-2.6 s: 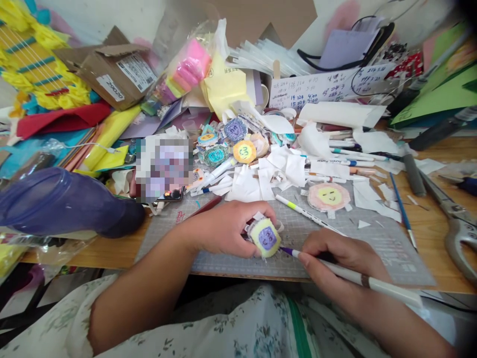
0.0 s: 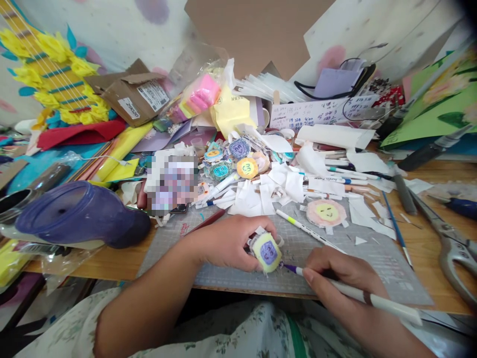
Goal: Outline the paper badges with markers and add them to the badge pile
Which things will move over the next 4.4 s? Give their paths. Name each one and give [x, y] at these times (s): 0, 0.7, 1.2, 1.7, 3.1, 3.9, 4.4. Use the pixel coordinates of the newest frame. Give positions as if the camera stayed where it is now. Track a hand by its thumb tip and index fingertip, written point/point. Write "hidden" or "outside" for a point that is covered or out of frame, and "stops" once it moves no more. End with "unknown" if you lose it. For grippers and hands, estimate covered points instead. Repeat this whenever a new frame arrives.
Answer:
yellow and purple paper badge: [268, 253] [273, 242] [285, 248] [283, 242] [281, 237] stops
white marker with purple tip: [353, 292] [368, 283] [361, 259] [354, 227] [348, 276] stops
white purple-marker cap: [249, 246] [245, 233] [224, 225] [254, 226] stops
left hand: [259, 271]/[275, 244] [274, 268]/[276, 229] [264, 236]/[255, 203] [276, 237]/[261, 240] stops
right hand: [305, 266]/[315, 290] [322, 251]/[312, 238] [299, 238]/[316, 232] [315, 213]/[310, 196] [305, 258]/[315, 275] stops

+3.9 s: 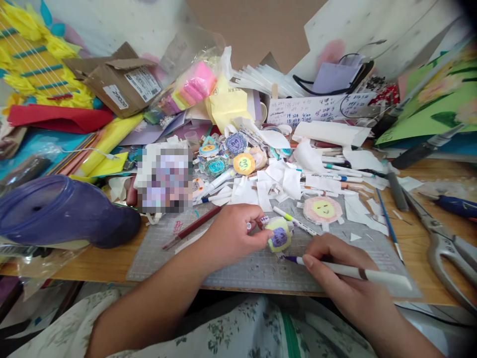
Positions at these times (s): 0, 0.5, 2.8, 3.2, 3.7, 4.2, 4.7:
yellow and purple paper badge: [279, 236] [279, 237] [292, 282] [286, 251] [278, 247] [282, 253] [281, 254]
white marker with purple tip: [349, 271] [348, 272] hidden [341, 268] [405, 316] [369, 315] [365, 314]
white purple-marker cap: [252, 226] [252, 226] hidden [261, 237] [257, 252] hidden hidden
left hand: [270, 234]/[255, 237] [271, 234]/[256, 237] [293, 272]/[267, 260] [276, 247]/[258, 252] [262, 251]/[258, 262] [268, 262]/[257, 279] [268, 260]/[258, 279]

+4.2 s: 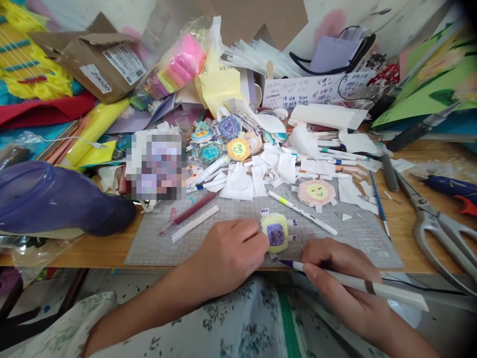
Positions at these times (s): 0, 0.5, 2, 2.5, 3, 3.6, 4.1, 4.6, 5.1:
yellow and purple paper badge: [275, 234] [274, 235] [276, 234] [276, 235] [270, 234] [252, 238] [255, 234] [262, 236] [262, 236]
white marker with purple tip: [353, 283] [350, 282] [344, 282] [340, 282] [368, 279] [403, 276] [341, 246] [345, 247] [341, 246]
left hand: [262, 243]/[252, 258] [262, 241]/[253, 258] [261, 242]/[253, 256] [262, 243]/[254, 257] [261, 236]/[255, 251] [265, 223]/[250, 225] [253, 249]/[265, 225] [254, 243]/[259, 236] [255, 243]/[259, 236]

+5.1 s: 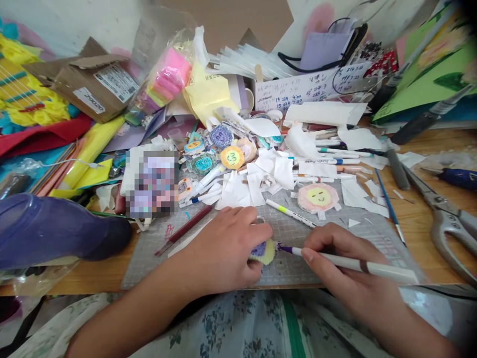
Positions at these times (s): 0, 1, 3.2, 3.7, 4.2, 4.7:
yellow and purple paper badge: [262, 250] [253, 246] [253, 246] [254, 247] [254, 241] [257, 240]
white marker with purple tip: [348, 263] [377, 268] [365, 264] [344, 195] stops
white purple-marker cap: hidden hidden [319, 218] [338, 176] stops
left hand: [255, 259]/[259, 251] [242, 254]/[246, 230] [217, 269]/[225, 242] [231, 255]/[252, 227] [233, 248]/[248, 230] [238, 248]/[248, 232]
right hand: [306, 248]/[315, 264] [320, 247]/[326, 257] [347, 276]/[340, 251] [355, 213]/[357, 183] [274, 254]/[259, 234] [277, 244]/[261, 225]

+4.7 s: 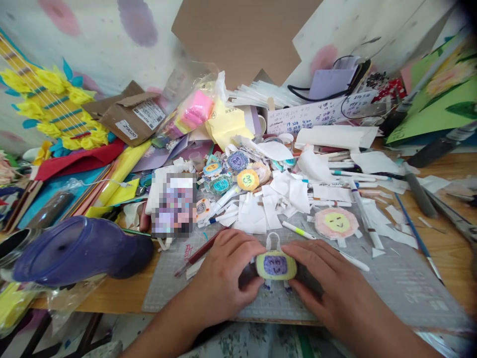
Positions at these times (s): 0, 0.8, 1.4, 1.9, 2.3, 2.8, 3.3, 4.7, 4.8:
yellow and purple paper badge: [276, 266] [279, 269] [277, 264] [274, 262] [274, 262] [275, 260] [277, 265] [266, 191] [266, 191]
left hand: [257, 274]/[268, 258] [261, 270]/[267, 262] [263, 277]/[269, 255] [258, 282]/[269, 261] [256, 282]/[269, 261] [258, 275]/[270, 258] [259, 275]/[271, 260] [301, 292]/[320, 292] [306, 292]/[318, 290]
right hand: [298, 272]/[281, 251] [314, 274]/[291, 247] [310, 275]/[292, 251] [305, 276]/[287, 256] [304, 276]/[283, 256] [314, 271]/[291, 248] [310, 273]/[289, 246] [365, 239]/[324, 218] [360, 235]/[319, 215]

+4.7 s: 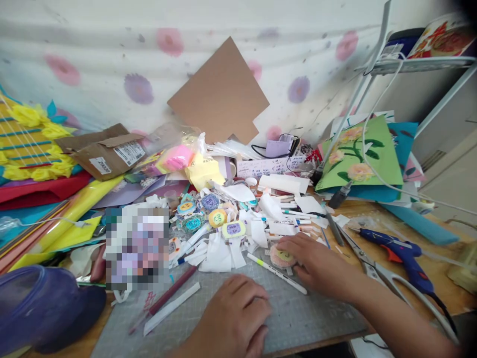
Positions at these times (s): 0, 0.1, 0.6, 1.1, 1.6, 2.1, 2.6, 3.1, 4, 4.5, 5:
pink smiley paper badge: [282, 256] [283, 256] [255, 294] [244, 304] [244, 303] [244, 303] [244, 303] [240, 301] [241, 293] [232, 286] [226, 289]
white marker with yellow tip: [277, 273] [277, 273] [277, 274] [277, 274] [285, 307] [298, 294] [311, 282] [288, 317] [288, 324] [303, 315] [297, 320]
left hand: [258, 325]/[270, 320] [262, 325]/[270, 319] [215, 285]/[227, 282] [253, 315]/[253, 284] [253, 280]/[257, 264] [260, 300]/[243, 302] [237, 273]/[239, 276] [231, 326]/[230, 293] [246, 279]/[229, 293] [240, 274]/[225, 287] [242, 273]/[224, 286]
right hand: [303, 267]/[276, 252] [300, 265]/[273, 249] [272, 311]/[249, 286] [288, 283]/[279, 272] [279, 305]/[267, 303] [262, 285]/[256, 303] [270, 270]/[266, 267] [268, 303]/[258, 303] [266, 308]/[260, 299] [270, 306]/[277, 318] [262, 310]/[269, 325]

